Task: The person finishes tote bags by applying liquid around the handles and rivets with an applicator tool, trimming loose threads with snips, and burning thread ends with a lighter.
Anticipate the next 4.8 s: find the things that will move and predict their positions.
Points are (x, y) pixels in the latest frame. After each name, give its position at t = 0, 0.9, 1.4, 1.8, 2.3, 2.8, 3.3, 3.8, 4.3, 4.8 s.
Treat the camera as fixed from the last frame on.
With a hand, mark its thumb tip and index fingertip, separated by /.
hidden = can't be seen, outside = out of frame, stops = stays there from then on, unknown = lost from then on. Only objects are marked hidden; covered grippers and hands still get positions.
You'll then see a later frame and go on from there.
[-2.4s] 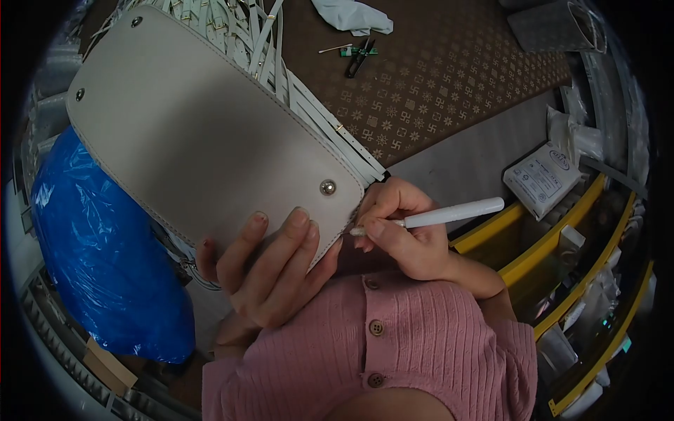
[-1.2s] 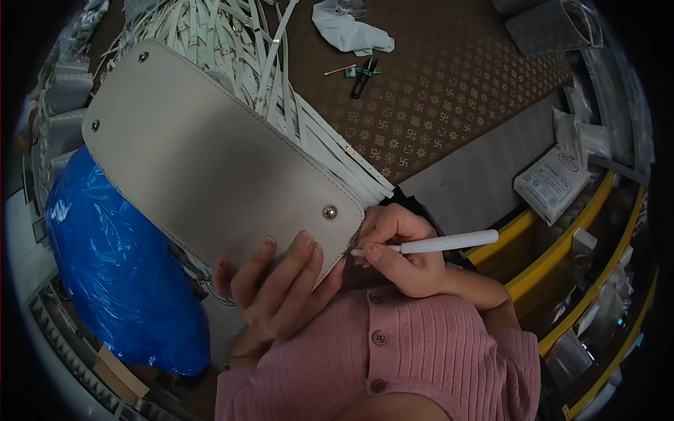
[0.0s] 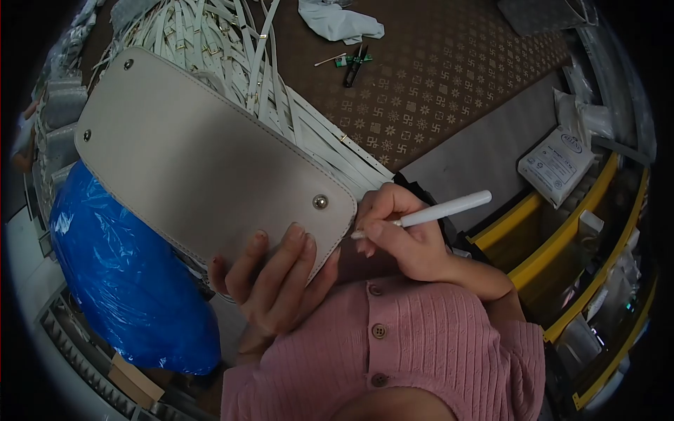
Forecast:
white applicator pen: (427, 215) (419, 234) (422, 228) (420, 263) (419, 216) (425, 254) (422, 236) (417, 275) (420, 231) (385, 307)
right hand: (366, 232)/(368, 231) (358, 245)/(361, 240) (363, 246)/(367, 245) (352, 252)/(355, 247) (368, 229)/(367, 227) (358, 242)/(366, 241) (365, 246)/(364, 241) (356, 250)/(362, 245) (364, 238)/(364, 237) (348, 260)/(350, 254)

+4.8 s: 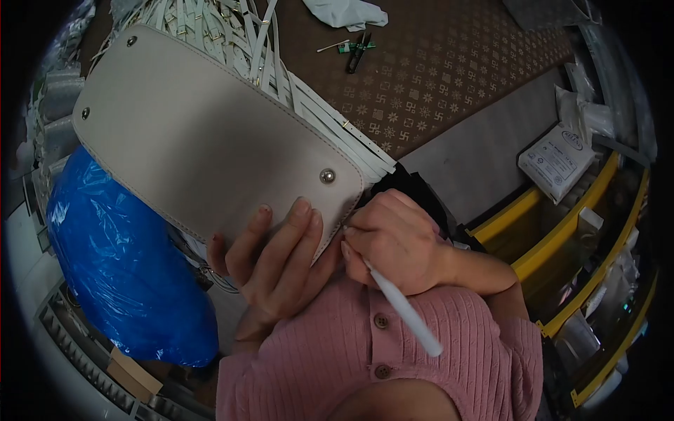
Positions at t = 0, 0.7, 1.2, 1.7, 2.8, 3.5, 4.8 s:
silver patterned tote bag: (217, 145) (215, 150) (214, 150) hidden (213, 148) (240, 102) (288, 153)
white applicator pen: (392, 292) (421, 251) (426, 210) (426, 208) (423, 281) (400, 92) (407, 19)
right hand: (353, 241)/(356, 234) (358, 228)/(366, 226) (368, 219)/(368, 218) (365, 222)/(367, 218) (384, 302)/(350, 239) (344, 77)/(343, 52) (359, 5)/(329, 19)

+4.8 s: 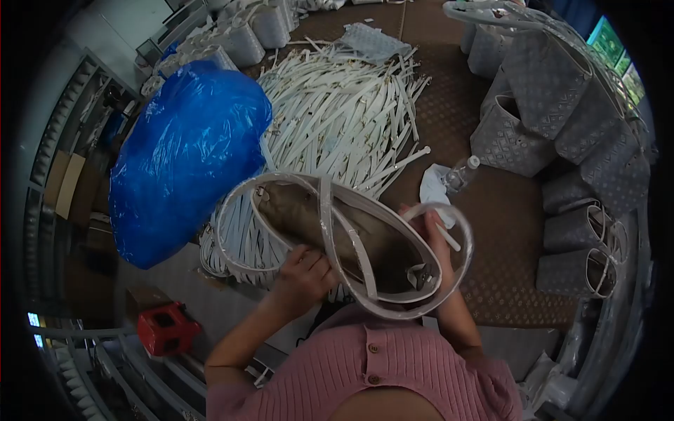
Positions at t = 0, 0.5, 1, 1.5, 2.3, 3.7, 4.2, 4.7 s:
silver patterned tote bag: (345, 240) (356, 126) (307, 101) (338, 220) (364, 168) outside outside hidden
silver patterned tote bag: (548, 84) (548, 84) (548, 84) (548, 84) (548, 84) (557, 84) (347, 135) (314, 219)
white applicator pen: (445, 235) (481, 263) (465, 251) (450, 242) (451, 254) (452, 256) (469, 258) (394, 225)
left hand: (330, 281)/(332, 273) (337, 106)/(328, 89) (316, 64)/(301, 59) (336, 253)/(340, 240) (349, 132)/(354, 117) (573, 65)/(571, 51) (291, 146)/(278, 113) (291, 284)/(288, 261)
right hand: (432, 212)/(417, 206) (476, 241)/(467, 236) (457, 231)/(454, 228) (445, 225)/(445, 221) (461, 242)/(466, 233) (461, 245)/(464, 238) (475, 244)/(479, 239) (377, 215)/(374, 208)

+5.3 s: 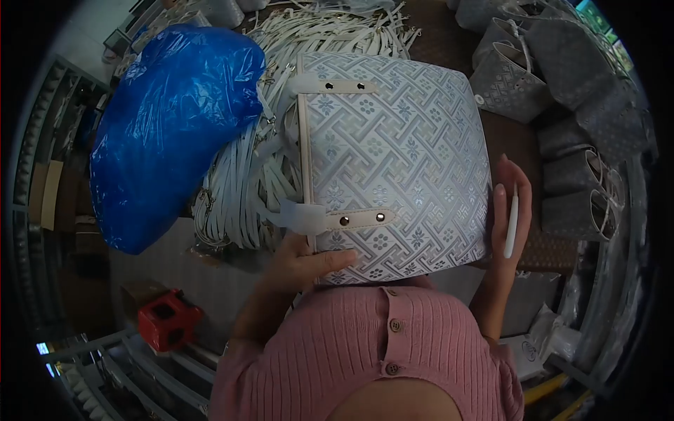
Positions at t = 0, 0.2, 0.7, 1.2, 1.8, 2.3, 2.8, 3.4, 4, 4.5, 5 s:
silver patterned tote bag: (392, 171) (398, 175) (417, 171) (419, 171) (418, 172) (419, 170) (420, 168) (426, 168) (424, 169) (418, 166) (422, 171)
white applicator pen: (512, 221) (530, 255) (424, 273) (419, 270) (420, 265) (424, 270) (419, 273) (423, 262) (433, 236) (347, 313) (428, 233)
left hand: (351, 259)/(353, 212) (345, 253)/(352, 214) (325, 242)/(345, 227) (329, 242)/(347, 230) (326, 247)/(340, 232) (328, 243)/(344, 226) (327, 246)/(343, 227) (327, 240)/(341, 224) (329, 239)/(340, 227) (336, 240)/(346, 225) (331, 236)/(338, 232)
right hand: (502, 185)/(509, 162) (535, 213)/(531, 179) (353, 247)/(363, 245) (348, 243)/(359, 238) (352, 235)/(360, 225) (357, 239)/(365, 236) (349, 243)/(360, 239) (347, 234)/(355, 233) (354, 225)/(365, 225) (337, 252)/(341, 243) (351, 221)/(363, 224)

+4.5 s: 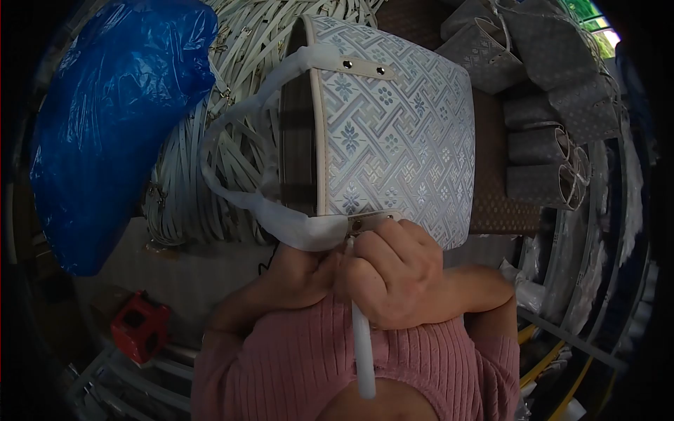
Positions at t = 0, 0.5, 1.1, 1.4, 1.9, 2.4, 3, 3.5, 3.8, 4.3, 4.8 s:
silver patterned tote bag: (385, 137) (388, 142) (387, 143) (386, 143) (280, 145) (339, 130) (377, 137) (355, 143) (351, 139) (353, 139) (356, 137)
white applicator pen: (360, 321) (441, 232) (444, 228) (448, 230) (416, 183) (394, 174) hidden hidden hidden hidden hidden
black thread snips: hidden hidden hidden hidden (402, 142) (403, 140) (419, 216) (358, 227) (353, 227) (357, 226) (358, 225)
left hand: (345, 251)/(355, 233) (339, 247)/(346, 241) (339, 246)/(346, 239) (339, 247)/(346, 234) (221, 224)/(206, 203) (300, 206)/(294, 195) (301, 220)/(309, 225) (291, 231)/(301, 238) (291, 231)/(301, 235) (291, 231)/(300, 238) (289, 233)/(298, 241)
right hand: (352, 267)/(361, 261) (372, 234)/(385, 236) (376, 234)/(387, 236) (381, 235)/(390, 236) (427, 174)/(430, 165) (395, 140)/(405, 148) (414, 224)/(409, 180) (359, 239)/(347, 211) (353, 238)/(342, 210) (354, 236)/(345, 210) (356, 236)/(347, 210)

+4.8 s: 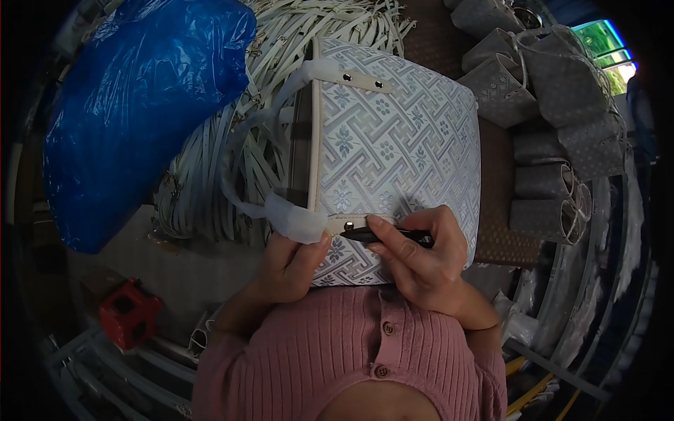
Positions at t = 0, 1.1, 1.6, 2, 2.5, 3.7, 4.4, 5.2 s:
silver patterned tote bag: (392, 158) (394, 161) (392, 164) (395, 165) (397, 166) (378, 166) (418, 161) (405, 158)
white applicator pen: hidden hidden hidden hidden hidden (417, 187) (446, 257) (440, 239)
black thread snips: (388, 236) (388, 234) (387, 233) (388, 231) (388, 229) (448, 202) hidden hidden
left hand: (320, 237)/(327, 245) (320, 233)/(326, 236) (317, 231)/(325, 240) (314, 230)/(323, 235) (317, 229)/(324, 211) (308, 203)/(314, 198) (337, 243)/(350, 206) (332, 239)/(346, 225)
right hand: (381, 247)/(379, 221) (382, 246)/(379, 219) (381, 245)/(378, 218) (382, 243)/(382, 215) (385, 244)/(385, 212) (427, 175)/(430, 169) (404, 250)/(410, 235) (372, 241)/(382, 243)

